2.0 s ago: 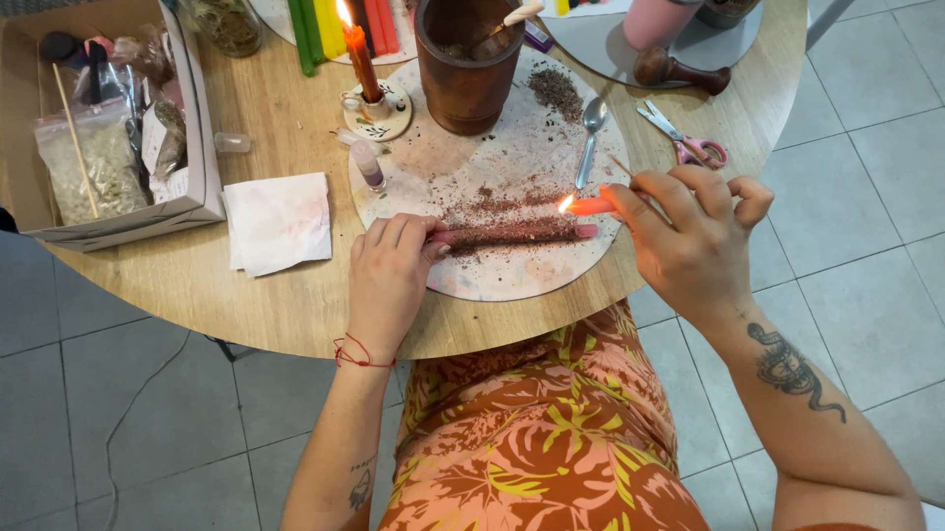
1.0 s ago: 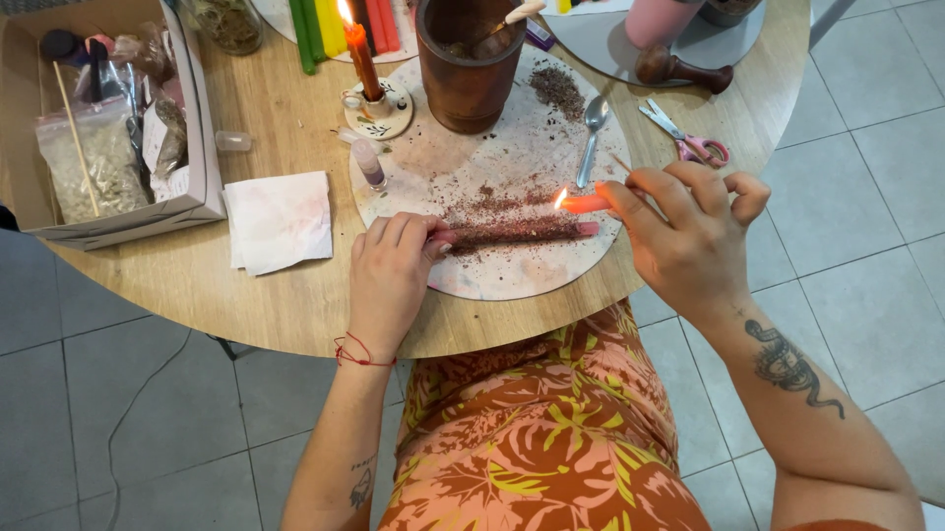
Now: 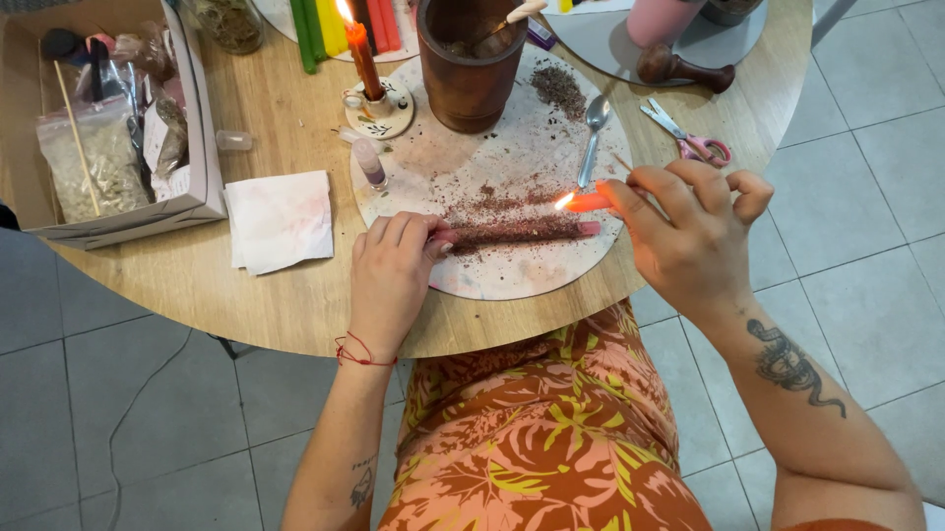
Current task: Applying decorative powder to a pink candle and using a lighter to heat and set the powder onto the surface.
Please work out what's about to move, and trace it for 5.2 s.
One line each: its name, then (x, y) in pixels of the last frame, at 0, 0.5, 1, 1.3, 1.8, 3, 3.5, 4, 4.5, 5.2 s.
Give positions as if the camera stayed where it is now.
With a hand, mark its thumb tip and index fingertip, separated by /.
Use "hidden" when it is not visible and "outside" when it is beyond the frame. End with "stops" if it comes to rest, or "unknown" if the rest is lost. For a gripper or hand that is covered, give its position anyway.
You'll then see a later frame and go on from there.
short pink candle stub: (591, 202) (623, 197) (615, 196) (586, 199) (581, 199) (573, 201) (570, 202) stops
right hand: (628, 182)/(610, 191) (677, 184)/(643, 186) (659, 178)/(636, 188) (632, 180)/(607, 191) (624, 176)/(599, 187) (619, 180)/(593, 187) (607, 178)/(591, 193) (606, 178)/(589, 193) (612, 178)/(591, 193) (592, 181)/(584, 192)

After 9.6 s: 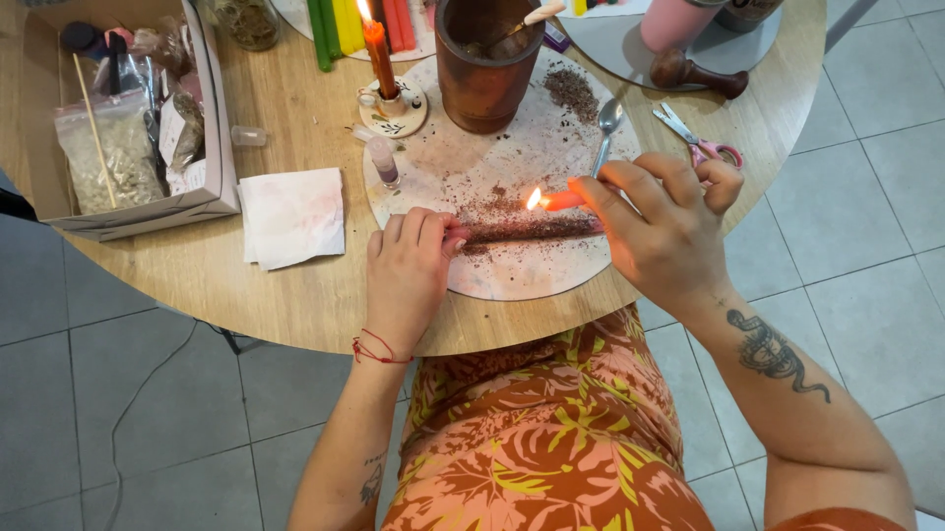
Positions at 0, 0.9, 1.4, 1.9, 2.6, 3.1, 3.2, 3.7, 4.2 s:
right hand: (609, 178)/(585, 187) (608, 178)/(581, 187) (602, 180)/(579, 185) (602, 180)/(575, 186) (599, 179)/(573, 186) (589, 179)/(569, 186) stops

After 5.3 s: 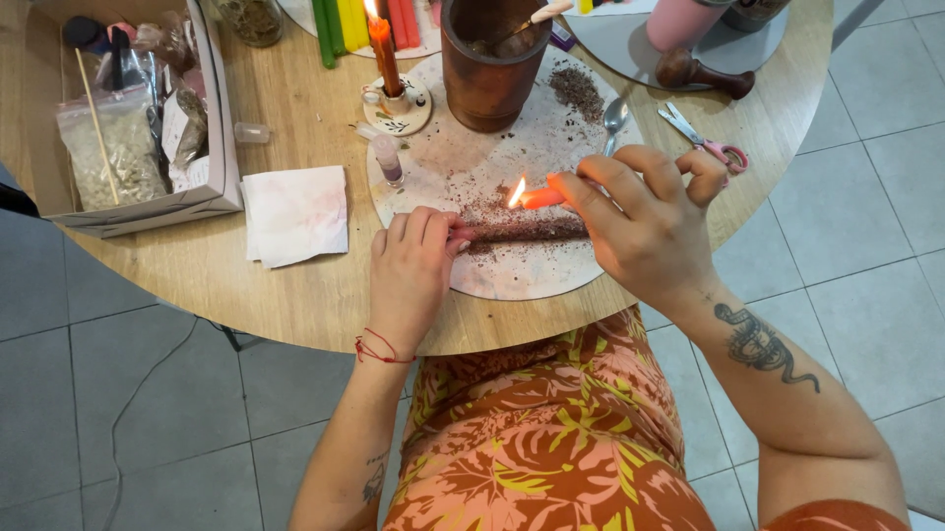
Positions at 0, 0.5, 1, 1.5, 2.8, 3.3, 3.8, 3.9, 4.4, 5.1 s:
short pink candle stub: (543, 198) (539, 197) (537, 198) (535, 198) (530, 199) (526, 197) (524, 196) stops
right hand: (587, 176)/(562, 183) (586, 176)/(560, 181) (582, 178)/(557, 179) (575, 176)/(552, 180) (570, 176)/(548, 179) (559, 175)/(546, 180) (557, 175)/(543, 179) (564, 175)/(542, 180) (552, 176)/(539, 181) (549, 176)/(534, 177)

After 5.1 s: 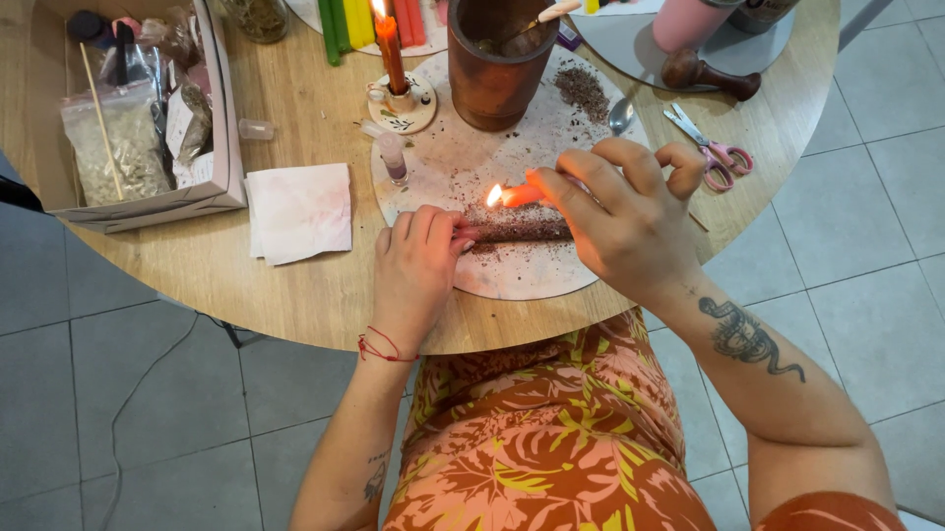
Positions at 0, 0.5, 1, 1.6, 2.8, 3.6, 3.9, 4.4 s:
short pink candle stub: (523, 195) (521, 195) (518, 194) (515, 194) (509, 196) stops
right hand: (555, 176)/(540, 176) (556, 172)/(539, 178) (541, 174)/(537, 175) (546, 174)/(533, 176) (534, 176)/(529, 179) (528, 173)/(527, 179) (526, 174)/(524, 177) (533, 172)/(522, 178)

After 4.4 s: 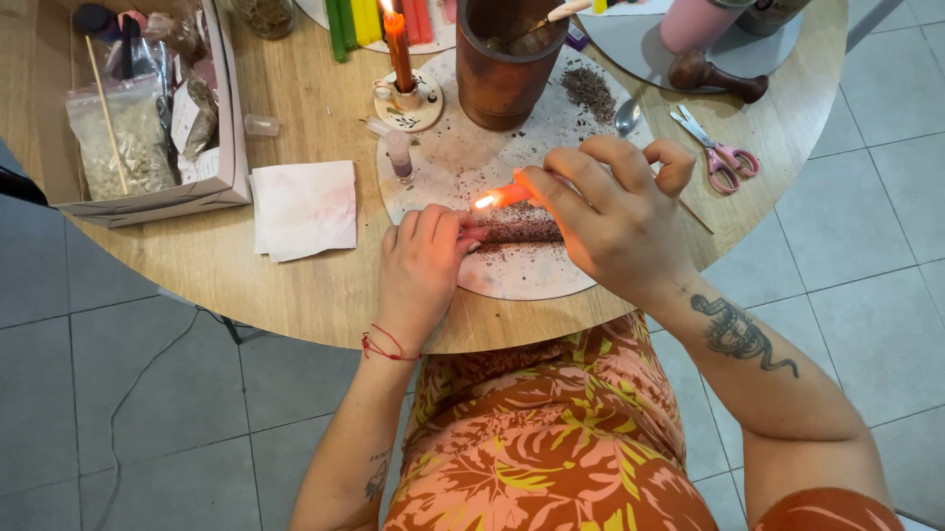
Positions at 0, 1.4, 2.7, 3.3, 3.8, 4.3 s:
long powder-coated pink candle: (532, 232) (532, 231) (544, 229) (550, 236) (553, 219) (548, 238)
short pink candle stub: (511, 195) (516, 192) (601, 191) (651, 187) (738, 174) (682, 161)
right hand: (542, 171)/(530, 177) (541, 171)/(537, 176) (632, 167)/(620, 179) (671, 198)/(659, 186) (750, 184)/(731, 171) (659, 200)/(668, 180)

